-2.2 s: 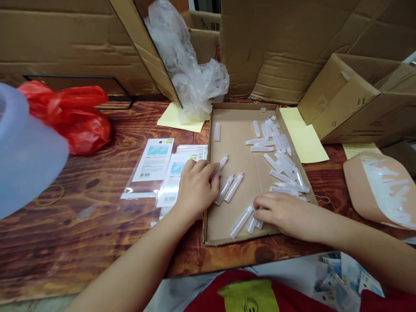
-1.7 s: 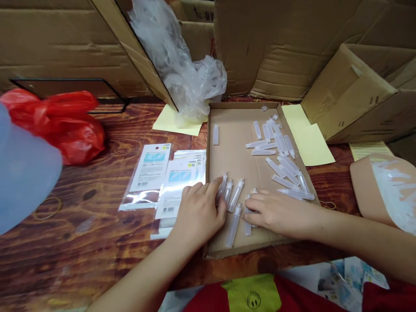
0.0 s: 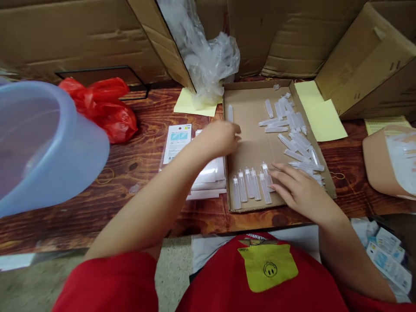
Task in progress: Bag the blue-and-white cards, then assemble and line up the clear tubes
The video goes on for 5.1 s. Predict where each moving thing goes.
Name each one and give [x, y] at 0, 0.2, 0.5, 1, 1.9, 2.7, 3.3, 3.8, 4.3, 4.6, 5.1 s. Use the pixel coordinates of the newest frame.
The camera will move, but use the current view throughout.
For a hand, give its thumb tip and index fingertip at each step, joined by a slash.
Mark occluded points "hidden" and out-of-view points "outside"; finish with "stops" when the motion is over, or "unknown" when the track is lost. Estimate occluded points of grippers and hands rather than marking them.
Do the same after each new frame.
clear capped tube: [255, 185] [255, 185] [265, 186] [251, 180] stops
clear capped tube: [268, 176] [268, 176] [280, 177] [278, 183] stops
clear capped tube: [315, 157] [315, 157] [315, 157] [315, 154] [340, 148] [319, 176] [314, 176] [304, 169] [301, 178] stops
clear capped tube: hidden hidden hidden hidden [293, 152] [293, 152] [293, 152] [293, 152] [286, 149] [296, 152] [309, 175]
bunch of clear capped tubes: [309, 185] [309, 185] [309, 185] [309, 185] [323, 185] [305, 176] [301, 178] [289, 177] [280, 178] [278, 174] [291, 178]
left hand: [235, 139]/[238, 138] [239, 122]/[243, 123] [280, 164]/[281, 165] [282, 174]/[280, 173] [313, 194]/[320, 175] [304, 182]/[291, 175] [292, 184]/[286, 180] [278, 182]/[274, 181] [274, 183]/[268, 175] [268, 181]/[265, 178] [291, 171]/[285, 164]
right hand: [274, 184]/[268, 175] [308, 177]/[301, 171] [322, 167]/[314, 165] [316, 164]/[311, 165] [346, 161]/[350, 153] [321, 188]/[316, 186] [311, 184]/[310, 181] [300, 176]/[297, 167] [296, 154]/[290, 151] [304, 157]/[299, 148] [325, 184]/[306, 179]

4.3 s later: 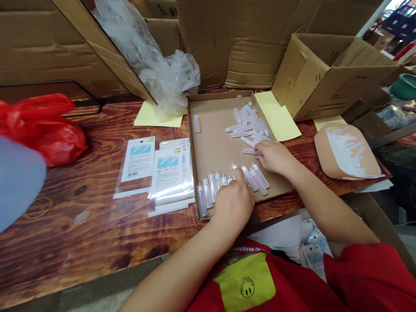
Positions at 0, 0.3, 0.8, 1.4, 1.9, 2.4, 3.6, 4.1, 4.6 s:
clear capped tube: [252, 152] [260, 154] [276, 173] [273, 179] stops
bunch of clear capped tubes: [248, 179] [245, 176] [257, 178] [251, 181] stops
bunch of clear capped tubes: hidden hidden hidden hidden [258, 121] [256, 120] [261, 130] [258, 142] [279, 169]
left hand: [242, 185]/[237, 178] [237, 184]/[235, 182] [255, 170]/[250, 166] [259, 146]/[261, 138] [248, 144]/[256, 136] [225, 125]/[227, 114] [249, 132]/[254, 125] [255, 142]/[259, 143] unknown
right hand: [260, 155]/[256, 153] [267, 157]/[263, 150] [288, 179]/[273, 177] [274, 152]/[279, 152] [259, 148]/[262, 145] [250, 106]/[252, 108] [259, 128]/[259, 131] [263, 147]/[266, 147] [276, 173]/[282, 166]

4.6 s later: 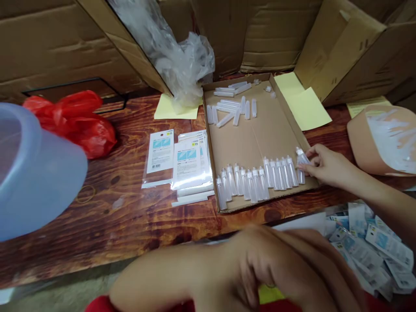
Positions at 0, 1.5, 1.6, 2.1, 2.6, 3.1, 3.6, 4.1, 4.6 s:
bunch of clear capped tubes: [272, 174] [272, 174] [272, 174] [267, 175] [266, 182] hidden hidden hidden hidden
bunch of clear capped tubes: [303, 161] [296, 162] [299, 161] [314, 170] stops
right hand: [300, 165]/[308, 158] [294, 172]/[291, 172] [293, 171]/[288, 172] [279, 171]/[281, 168] [272, 170]/[271, 170] [268, 172]/[267, 171] [255, 181]/[260, 174] [260, 177]/[258, 177] [241, 178]/[251, 176]

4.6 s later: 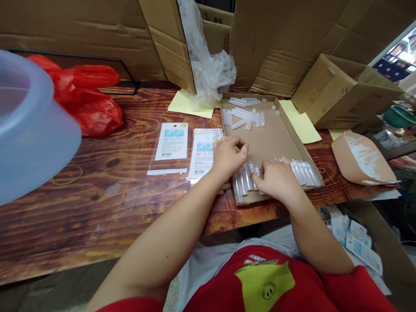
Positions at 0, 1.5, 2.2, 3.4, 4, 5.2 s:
left hand: [246, 145]/[246, 148] [241, 142]/[242, 145] [240, 141]/[240, 145] [240, 141]/[241, 145] [240, 144]/[240, 148] [205, 192]/[207, 195]
right hand: [254, 173]/[261, 173] [243, 178]/[248, 167] [242, 178]/[247, 168] [243, 178]/[245, 173] [243, 185]/[238, 179] [253, 167]/[252, 169]

